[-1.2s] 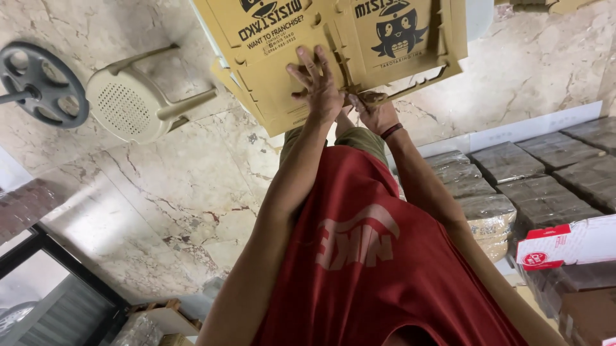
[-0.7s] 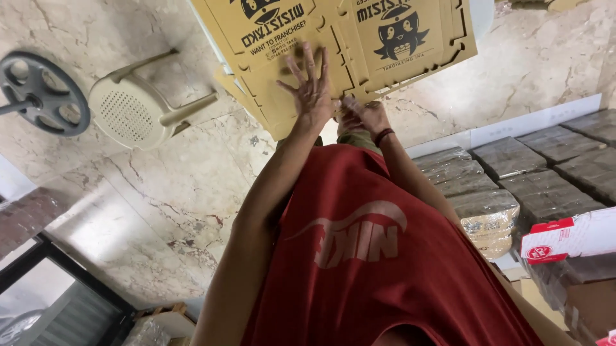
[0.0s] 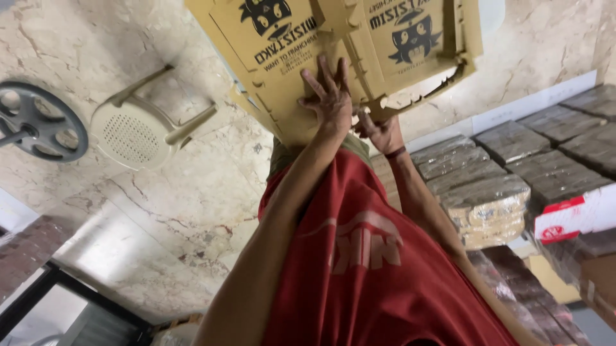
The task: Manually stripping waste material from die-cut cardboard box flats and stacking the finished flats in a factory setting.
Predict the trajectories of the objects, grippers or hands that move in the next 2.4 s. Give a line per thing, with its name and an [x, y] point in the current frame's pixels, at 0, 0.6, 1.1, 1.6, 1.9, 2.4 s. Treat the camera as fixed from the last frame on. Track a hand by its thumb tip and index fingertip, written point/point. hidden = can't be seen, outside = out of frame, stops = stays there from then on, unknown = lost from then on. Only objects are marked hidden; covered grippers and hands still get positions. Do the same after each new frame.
brown cardboard waste strip: [420, 99] [371, 104] [341, 114] [334, 122] [332, 126] [337, 128]
left hand: [337, 91]/[342, 51] [288, 104]/[334, 96] [288, 111]/[329, 105] [303, 113]/[331, 97] [296, 114]/[330, 97] [294, 97]/[333, 94]
right hand: [359, 101]/[356, 114] [312, 130]/[310, 144] [305, 128]/[302, 141] [293, 141]/[287, 151] [294, 139]/[289, 153] [304, 133]/[297, 147]

